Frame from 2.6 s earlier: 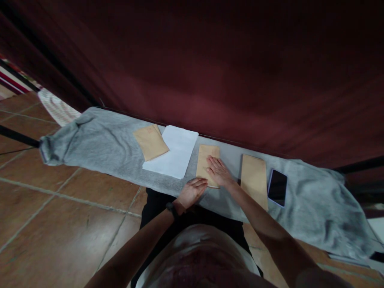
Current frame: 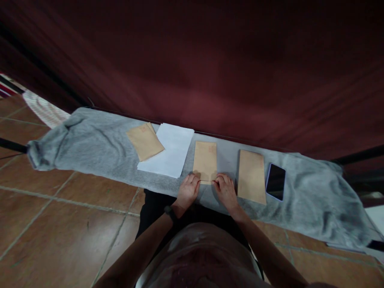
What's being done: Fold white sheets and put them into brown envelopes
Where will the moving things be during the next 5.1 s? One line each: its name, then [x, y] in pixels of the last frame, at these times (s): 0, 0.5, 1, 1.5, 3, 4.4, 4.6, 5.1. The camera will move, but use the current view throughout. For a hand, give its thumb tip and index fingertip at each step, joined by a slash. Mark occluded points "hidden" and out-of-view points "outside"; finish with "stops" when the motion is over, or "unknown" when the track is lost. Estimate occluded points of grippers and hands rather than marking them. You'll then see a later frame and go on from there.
brown envelope: [205, 162] [205, 161] [205, 160] [205, 161] [205, 162] [205, 162] [207, 160] [213, 161]
left hand: [199, 182]/[200, 182] [212, 193]/[214, 181] [205, 185]/[210, 174] [216, 158]/[216, 148] [208, 198]/[205, 180] [197, 180]/[194, 168] [201, 177]/[202, 168] [210, 181]/[209, 175]
right hand: [215, 182]/[214, 184] [215, 184]/[211, 180] [209, 194]/[206, 181] [207, 193]/[204, 181] [210, 194]/[214, 180] [209, 190]/[208, 181] [210, 186]/[210, 175] [214, 183]/[210, 187]

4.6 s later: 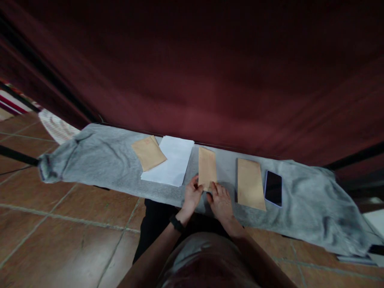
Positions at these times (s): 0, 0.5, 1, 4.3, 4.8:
left hand: [202, 185]/[202, 176] [211, 188]/[210, 183] unknown
right hand: [211, 193]/[210, 183] [214, 190]/[211, 194] [214, 201]/[210, 194] unknown

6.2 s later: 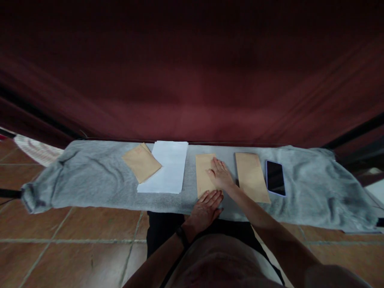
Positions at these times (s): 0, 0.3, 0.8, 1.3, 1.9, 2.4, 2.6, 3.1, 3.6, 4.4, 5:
brown envelope: [208, 176] [208, 175] [209, 175] [209, 175] [208, 174] [206, 161] [209, 173] stops
left hand: [221, 212]/[224, 198] [220, 212]/[222, 199] [215, 214]/[217, 200] [208, 207]/[211, 197] [215, 194]/[221, 187] [200, 178]/[198, 181] [208, 190]/[205, 192] [211, 201]/[212, 204] [218, 215]/[211, 193] [224, 171]/[219, 159] [226, 174]/[223, 163]
right hand: [210, 171]/[212, 161] [215, 184]/[213, 173] [218, 210]/[216, 194] [225, 210]/[221, 196] [225, 191]/[219, 187] [226, 191]/[223, 179] [218, 201]/[213, 188] [213, 211]/[210, 197] [220, 211]/[220, 195] stops

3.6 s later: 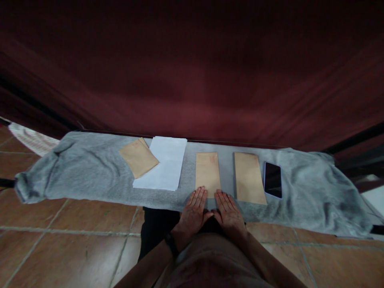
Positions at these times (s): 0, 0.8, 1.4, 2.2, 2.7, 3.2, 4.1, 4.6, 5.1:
brown envelope: [208, 174] [207, 174] [208, 174] [208, 173] [208, 174] [208, 174] [208, 172] [208, 173] [230, 163]
left hand: [213, 214]/[207, 192] [221, 170]/[217, 158] [223, 173]/[221, 162] [213, 212]/[215, 194] [210, 215]/[210, 195] [207, 216]/[208, 195] [210, 211]/[213, 197] [202, 194]/[199, 182] [218, 186]/[221, 182]
right hand: [215, 211]/[216, 195] [217, 210]/[218, 195] [216, 210]/[217, 194] [217, 211]/[218, 195] [211, 212]/[211, 196] [214, 211]/[215, 195] [213, 209]/[210, 194] [213, 204]/[213, 190] [239, 183]/[233, 184]

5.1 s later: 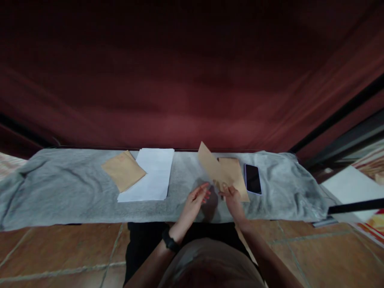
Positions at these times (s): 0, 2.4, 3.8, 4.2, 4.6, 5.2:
brown envelope: [215, 168] [233, 180] stops
white paper sheet: [151, 174] [149, 173] [191, 182] stops
left hand: [205, 189]/[208, 186] [158, 196]/[161, 195] [179, 210]/[187, 198] [188, 210]/[190, 195] [191, 182]/[186, 172] [189, 172]/[189, 163]
right hand: [223, 185]/[219, 187] [212, 203]/[210, 207] [208, 197]/[208, 191] [199, 192]/[198, 182] [193, 170]/[193, 163] [192, 188]/[192, 177]

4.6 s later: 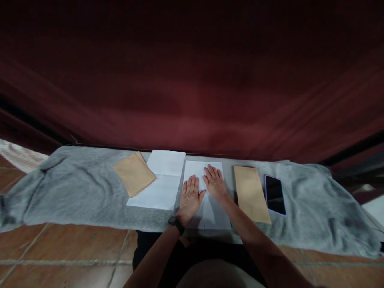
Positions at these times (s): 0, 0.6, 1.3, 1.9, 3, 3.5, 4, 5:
left hand: [203, 191]/[198, 179] [201, 180]/[201, 169] [203, 209]/[204, 194] [196, 212]/[192, 198] [199, 212]/[194, 197] [203, 187]/[204, 175] [201, 173]/[199, 164] [200, 205]/[200, 191]
right hand: [205, 178]/[205, 169] [204, 198]/[204, 185] [209, 204]/[212, 190] [208, 211]/[215, 196] [213, 215]/[220, 199] [204, 183]/[203, 174] [205, 171]/[207, 164] [205, 198]/[204, 187]

